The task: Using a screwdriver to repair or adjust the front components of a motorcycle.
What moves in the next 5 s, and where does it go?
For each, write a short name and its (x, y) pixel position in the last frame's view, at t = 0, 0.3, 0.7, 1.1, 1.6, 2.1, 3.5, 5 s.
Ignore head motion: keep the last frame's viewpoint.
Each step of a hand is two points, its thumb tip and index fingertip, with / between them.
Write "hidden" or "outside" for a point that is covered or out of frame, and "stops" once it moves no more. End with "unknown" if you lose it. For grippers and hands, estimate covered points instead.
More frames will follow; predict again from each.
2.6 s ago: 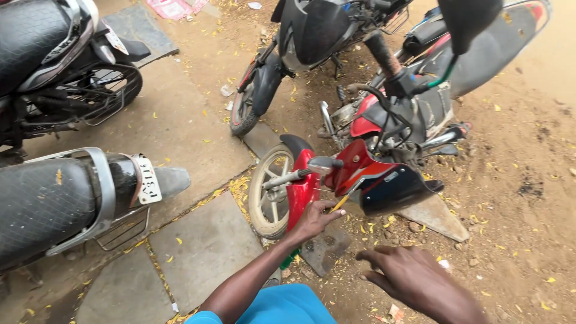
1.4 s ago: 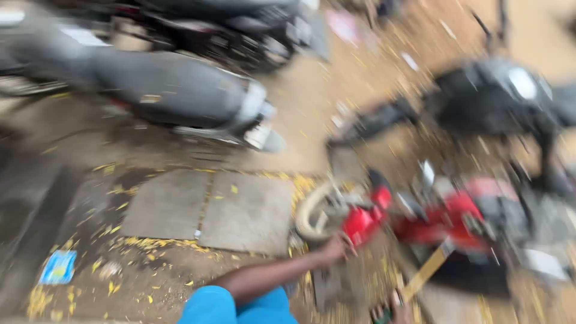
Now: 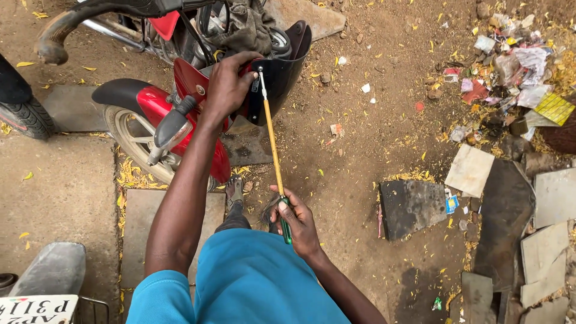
long screwdriver with green handle and yellow shaft: (275, 157) (271, 157) (271, 155) (271, 155) (271, 154) (272, 154) (257, 147) (256, 185)
left hand: (254, 76)/(258, 58) (253, 76)/(258, 57) (253, 76)/(258, 57) (254, 75)/(259, 58) (256, 75)/(260, 59) (257, 74)/(261, 56) (255, 54)/(262, 53) (255, 62)/(256, 58)
right hand: (280, 203)/(272, 188) (277, 204)/(270, 188) (275, 203)/(267, 188) (274, 202)/(268, 186) (274, 203)/(268, 186) (275, 202)/(267, 186) (228, 254)/(232, 235) (249, 242)/(257, 233)

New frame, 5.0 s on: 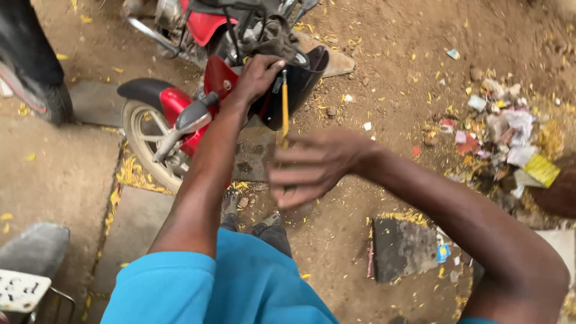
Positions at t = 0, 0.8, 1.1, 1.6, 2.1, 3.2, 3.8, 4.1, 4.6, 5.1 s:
long screwdriver with green handle and yellow shaft: (285, 133) (278, 144) (280, 147) (285, 144) (281, 144) (284, 139) (290, 132) (297, 131) stops
left hand: (284, 63)/(284, 61) (287, 65)/(291, 67) (287, 64)/(290, 66) (283, 63)/(285, 66) (283, 60)/(286, 62) (279, 61)/(282, 58) (293, 178)/(301, 166) (302, 184)/(309, 168) (304, 186)/(305, 174) (303, 185)/(301, 170)
right hand: (271, 186)/(281, 176) (252, 218)/(254, 215) (258, 223)/(258, 222) (260, 208)/(269, 204) (256, 216)/(258, 214) (266, 208)/(264, 203) (273, 210)/(275, 205) (289, 204)/(294, 203) (288, 203)/(296, 202) (290, 196)/(292, 200)

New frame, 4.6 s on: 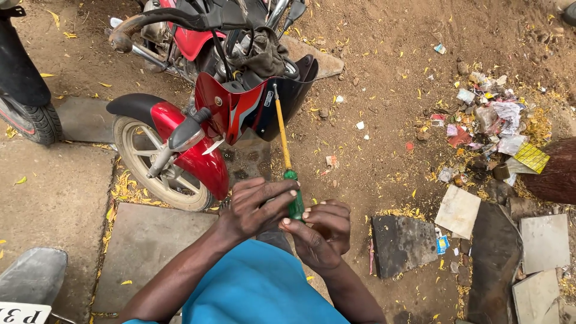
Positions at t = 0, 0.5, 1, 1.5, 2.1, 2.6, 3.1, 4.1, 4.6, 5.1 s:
long screwdriver with green handle and yellow shaft: (286, 154) (283, 155) (281, 155) (278, 153) (276, 154) (280, 156) (276, 154) (271, 170) (271, 172) (264, 170)
left hand: (293, 209)/(293, 197) (292, 207)/(289, 194) (290, 209)/(286, 194) (288, 211)/(291, 190) (283, 204)/(277, 192) (288, 203)/(281, 189) (285, 198)/(278, 182) (271, 88)/(267, 86) (269, 88)/(264, 86) (268, 89)/(261, 87)
right hand: (278, 228)/(286, 227) (279, 220)/(281, 225) (267, 228)/(275, 221) (263, 225)/(270, 219) (265, 220)/(270, 217) (264, 218)/(270, 211) (270, 211)/(267, 207) (253, 225)/(252, 224) (249, 249)/(247, 222) (233, 248)/(242, 221)

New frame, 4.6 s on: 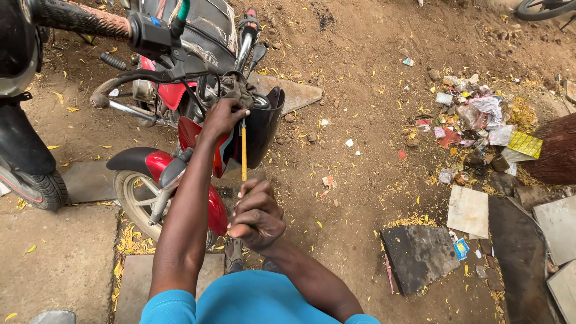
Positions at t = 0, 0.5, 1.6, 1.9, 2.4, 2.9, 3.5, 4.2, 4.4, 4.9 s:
long screwdriver with green handle and yellow shaft: (244, 174) (241, 176) (237, 168) (244, 169) (249, 166) (251, 166) (249, 164) stops
left hand: (247, 114)/(244, 114) (247, 115)/(241, 115) (251, 115)/(246, 117) (251, 114)/(247, 115) (247, 108)/(243, 116) (247, 108)/(242, 114) (245, 105)/(242, 112) stops
right hand: (232, 242)/(232, 223) (221, 249)/(229, 226) (211, 219)/(211, 218) (233, 223)/(225, 219) (242, 225)/(235, 222) (240, 224)/(234, 220) (241, 226)/(236, 219) (239, 223)/(235, 216) (240, 212)/(238, 208) (238, 213)/(239, 212)

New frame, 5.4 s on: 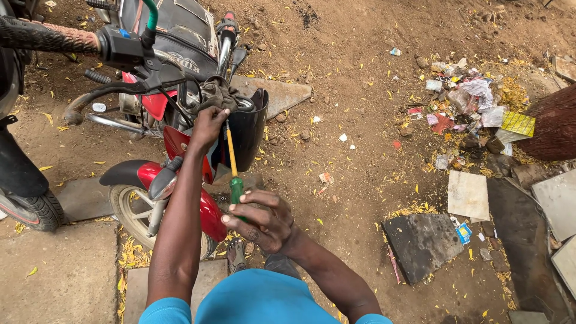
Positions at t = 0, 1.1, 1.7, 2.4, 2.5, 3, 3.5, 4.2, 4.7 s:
right hand: (225, 223)/(222, 219) (228, 215)/(223, 208) (226, 224)/(224, 215) (230, 225)/(228, 223) (231, 229)/(226, 225) (235, 231)/(227, 241) (238, 222)/(235, 217) (230, 233)/(224, 226) (221, 244)/(211, 244)

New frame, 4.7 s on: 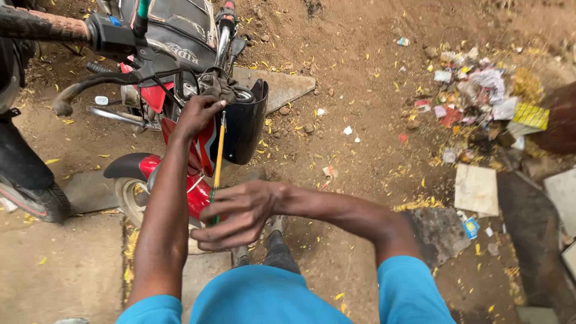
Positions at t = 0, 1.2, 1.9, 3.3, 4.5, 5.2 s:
long screwdriver with green handle and yellow shaft: (217, 176) (228, 168) stops
left hand: (224, 106)/(222, 106) (224, 104)/(221, 106) (225, 104)/(222, 106) (225, 103)/(223, 105) (217, 107)/(217, 99) (235, 192)/(230, 186)
right hand: (214, 245)/(203, 246) (223, 228)/(219, 224) (226, 224)/(223, 222) (225, 219)/(220, 218) (226, 218)/(225, 217) (218, 235)/(219, 226)

